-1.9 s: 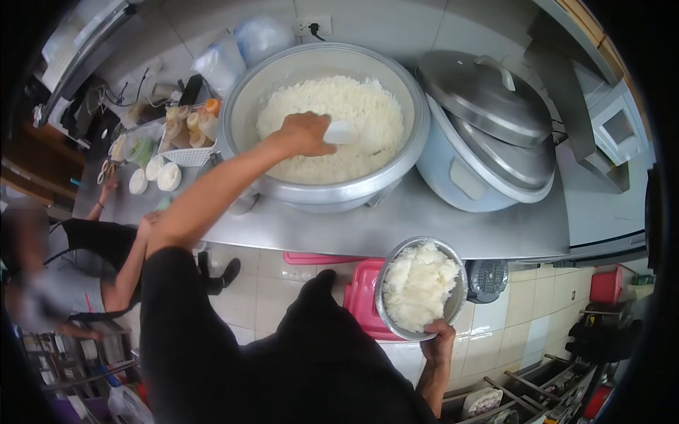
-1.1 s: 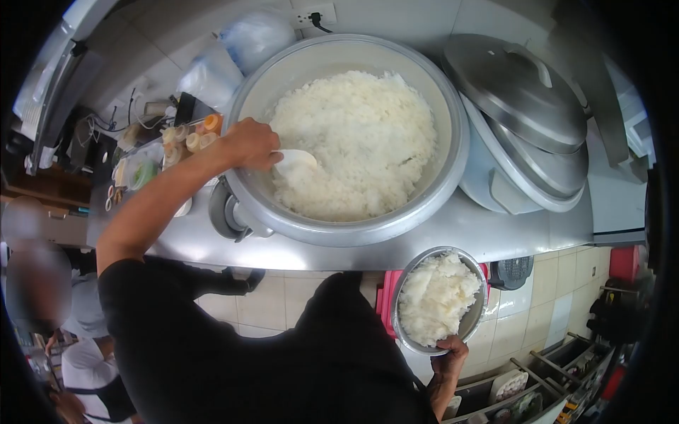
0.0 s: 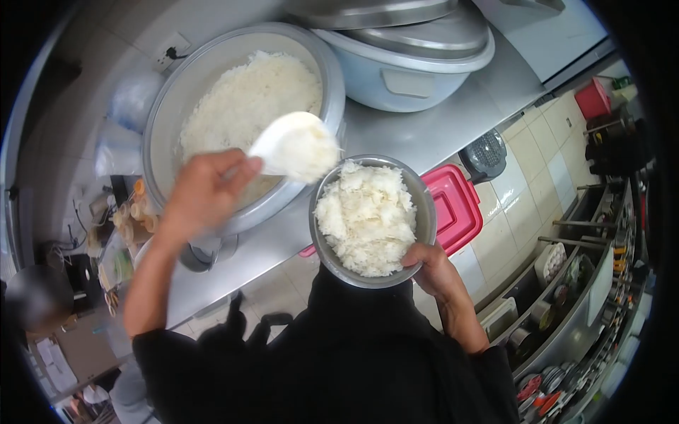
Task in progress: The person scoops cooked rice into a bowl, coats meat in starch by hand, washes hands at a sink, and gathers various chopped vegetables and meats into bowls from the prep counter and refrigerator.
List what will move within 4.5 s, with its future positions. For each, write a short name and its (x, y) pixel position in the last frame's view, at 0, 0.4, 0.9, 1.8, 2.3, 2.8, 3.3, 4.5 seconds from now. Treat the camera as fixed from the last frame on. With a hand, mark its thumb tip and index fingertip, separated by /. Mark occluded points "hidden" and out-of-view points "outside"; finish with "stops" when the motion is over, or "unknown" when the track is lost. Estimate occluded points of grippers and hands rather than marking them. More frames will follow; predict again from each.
white rice paddle: (289, 146) (339, 165) hidden hidden hidden hidden hidden hidden
steel bowl of cooked rice: (372, 220) (381, 211) (393, 218) (558, 317) (588, 312) (600, 323) (599, 336) (599, 336)
small steel bowl: hidden hidden hidden (568, 386) (568, 386) (573, 384) (575, 381) (563, 247)
left hand: (258, 167)/(249, 180) (290, 203)/(293, 169) (194, 140)/(193, 136) (542, 314)/(546, 299) (590, 308)/(585, 311) (604, 319)/(602, 321) (604, 331)/(598, 332) (560, 237)/(560, 238)
right hand: (405, 258)/(390, 224) (410, 259)/(396, 221) (410, 267)/(405, 234) (551, 356)/(556, 316) (572, 382)/(566, 384) (572, 377)/(572, 378) (576, 375)/(575, 379) (577, 264)/(573, 275)

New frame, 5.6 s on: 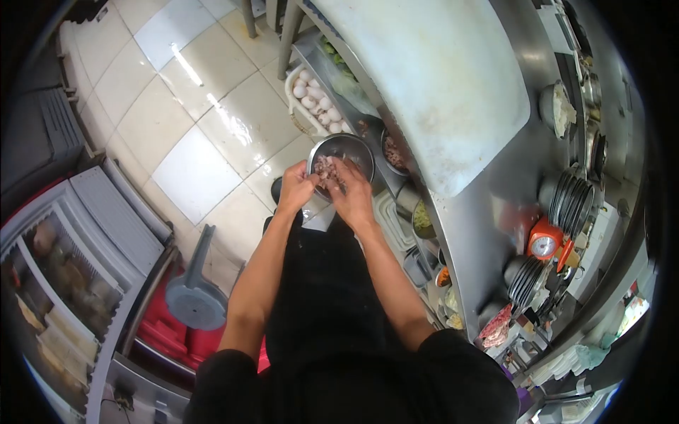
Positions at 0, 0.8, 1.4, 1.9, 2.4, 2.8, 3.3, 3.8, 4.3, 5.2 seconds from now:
small steel bowl: (342, 165) (317, 180) (309, 179) (345, 187) (361, 203) (447, 272) (524, 43) (539, 45) stops
small steel bowl: hidden hidden (535, 285) (535, 285) (535, 285) (535, 285) (538, 287) (497, 343) (363, 245) (378, 229)
handful of chopped cooked meat: (327, 172) (314, 200) (531, 239) (443, 205) (467, 236) (565, 322) (545, 69) hidden hidden hidden
left hand: (316, 176)/(320, 172) (290, 188)/(295, 182) (253, 205)/(261, 177) (326, 185)/(330, 179) (340, 201)/(349, 195) (423, 263)/(434, 254) (531, 55)/(527, 56) (522, 279)/(502, 284) (355, 238)/(361, 235) (366, 222)/(370, 219)
right hand: (336, 181)/(335, 164) (348, 162)/(362, 149) (380, 158)/(381, 157) (388, 156)/(388, 155) (372, 197)/(367, 192) (510, 295)/(523, 287) (533, 299)/(538, 295) (484, 364)/(492, 362) (413, 263)/(424, 257) (425, 214)/(432, 208)

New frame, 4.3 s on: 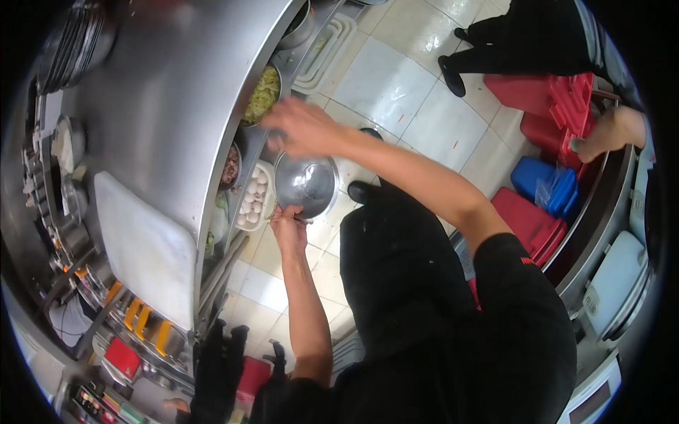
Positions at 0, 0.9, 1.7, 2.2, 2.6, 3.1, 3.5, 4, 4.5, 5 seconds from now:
small steel bowl: (307, 182) (291, 156) (290, 147) (311, 134) (319, 113) (330, 101) (338, 101) (337, 97) (124, 164) (86, 198)
handful of chopped cabbage: hidden hidden hidden (295, 134) (321, 113) (331, 101) (340, 101) (317, 95) (91, 178) (88, 194)
left hand: (297, 205)/(294, 196) (288, 180)/(284, 175) (286, 170)/(281, 163) (303, 157)/(300, 146) (308, 137)/(306, 126) (309, 121)/(304, 113) (312, 122)/(306, 118) (322, 128)/(320, 113) (133, 210)/(132, 201) (90, 215)/(93, 211)
right hand: (277, 147)/(267, 127) (252, 98)/(245, 88) (258, 91)/(251, 82) (318, 146)/(298, 133) (284, 26)/(275, 18) (294, 33)/(287, 26) (290, 33)/(285, 27) (347, 106)/(319, 99) (60, 209)/(48, 199) (129, 113)/(137, 108)

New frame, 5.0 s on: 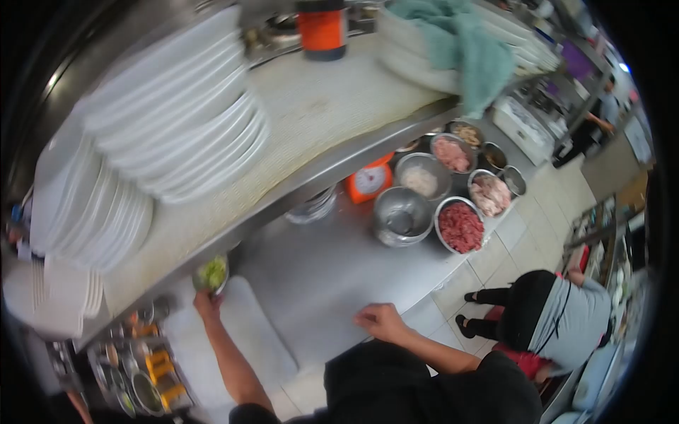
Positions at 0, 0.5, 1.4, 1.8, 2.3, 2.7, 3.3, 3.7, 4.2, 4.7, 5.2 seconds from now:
small steel bowl: (211, 273) (203, 262) stops
white oval plate: hidden (506, 9) (529, 13) (583, 132) (347, 312) (271, 284) (265, 251) (258, 259) (257, 239) (273, 232) (273, 232)
large steel mixing bowl: (305, 185) (305, 185) (305, 185) (305, 185) (305, 185) (305, 185) (305, 185) (305, 185) (305, 185) (305, 185) (284, 195)
handful of chopped cabbage: (213, 272) (204, 261) stops
left hand: (206, 288)/(209, 287) (324, 296)/(327, 298) (416, 315)/(412, 317) (447, 298)/(443, 298) (336, 353)/(341, 340) (276, 315)/(275, 305) (262, 269)/(259, 263) (242, 270)/(236, 267) (270, 207)/(272, 221) (262, 180)/(258, 183) (267, 218)/(260, 210)
right hand: (358, 321)/(359, 319) (453, 250)/(459, 243) (519, 14)/(539, 29) (603, 180)/(607, 175) (363, 284)/(373, 275) (246, 213)/(249, 219) (263, 195)/(265, 198) (234, 202)/(240, 201) (385, 288)/(387, 288) (464, 189)/(460, 185) (450, 159)/(445, 140)

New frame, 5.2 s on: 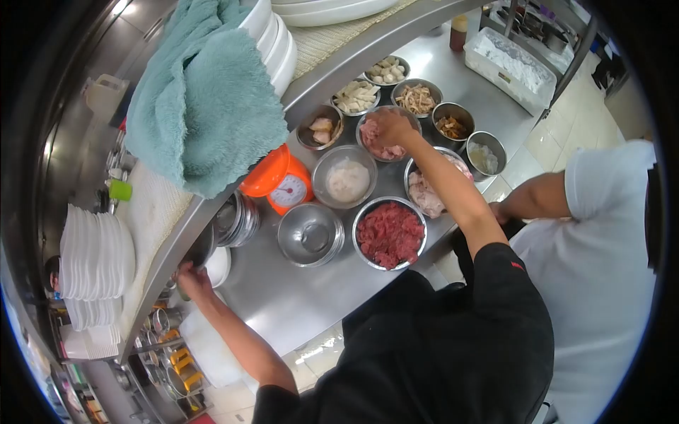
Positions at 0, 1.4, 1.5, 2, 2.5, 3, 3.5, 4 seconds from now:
large steel mixing bowl: (198, 244) (340, 167) (350, 161) (341, 163) (353, 160) (272, 166) (254, 182) (249, 188)
handful of raw pink meat slices: hidden (373, 100) (357, 114) (345, 163) (362, 168) (279, 165) (255, 181) (250, 187)
left hand: (190, 266)/(186, 260) (318, 188)/(310, 184) (327, 183)/(318, 179) (325, 194)/(316, 182) (329, 188)/(323, 184) (260, 193)/(258, 189) (246, 190)/(249, 190) (231, 222)/(241, 225)
right hand: (381, 143)/(372, 120) (364, 106)/(357, 90) (350, 126)/(339, 112) (360, 159)/(349, 157) (353, 164)/(355, 150) (389, 145)/(386, 132) (391, 146)/(381, 134) (391, 130)/(385, 122)

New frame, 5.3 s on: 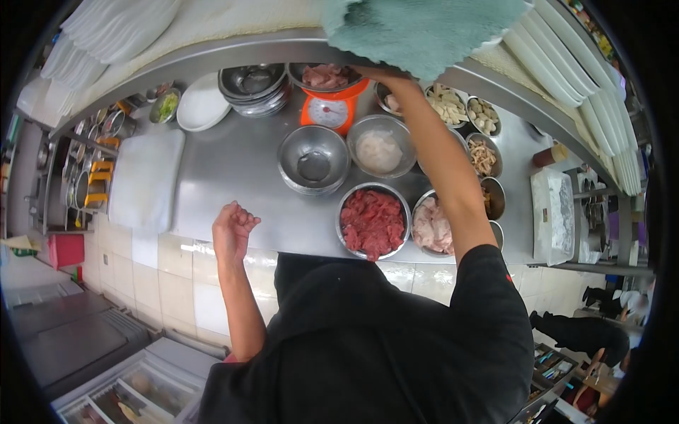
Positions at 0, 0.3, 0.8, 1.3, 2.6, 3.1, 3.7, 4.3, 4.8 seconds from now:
large steel mixing bowl: (326, 76) (326, 76) (326, 76) (326, 76) (479, 188) (574, 234) (574, 215) (580, 219) (583, 236)
handful of raw pink meat slices: (325, 76) (325, 76) (325, 76) (325, 76) (494, 197) (562, 230) (566, 222) (573, 224) (570, 238)
left hand: (234, 203)/(238, 209) (224, 220)/(228, 220) (247, 180)/(251, 180) (241, 155)/(246, 156) (450, 191)/(450, 177) (559, 217)/(562, 215) (562, 208)/(564, 207) (568, 214)/(570, 213) (570, 236)/(569, 238)
right hand: (349, 49)/(350, 49) (434, 145)/(437, 136) (425, 145)/(427, 143) (457, 121)/(455, 116) (511, 215)/(521, 196) (553, 226)/(555, 221) (564, 234)/(564, 228) (575, 209)/(576, 200) (561, 239)/(565, 229)

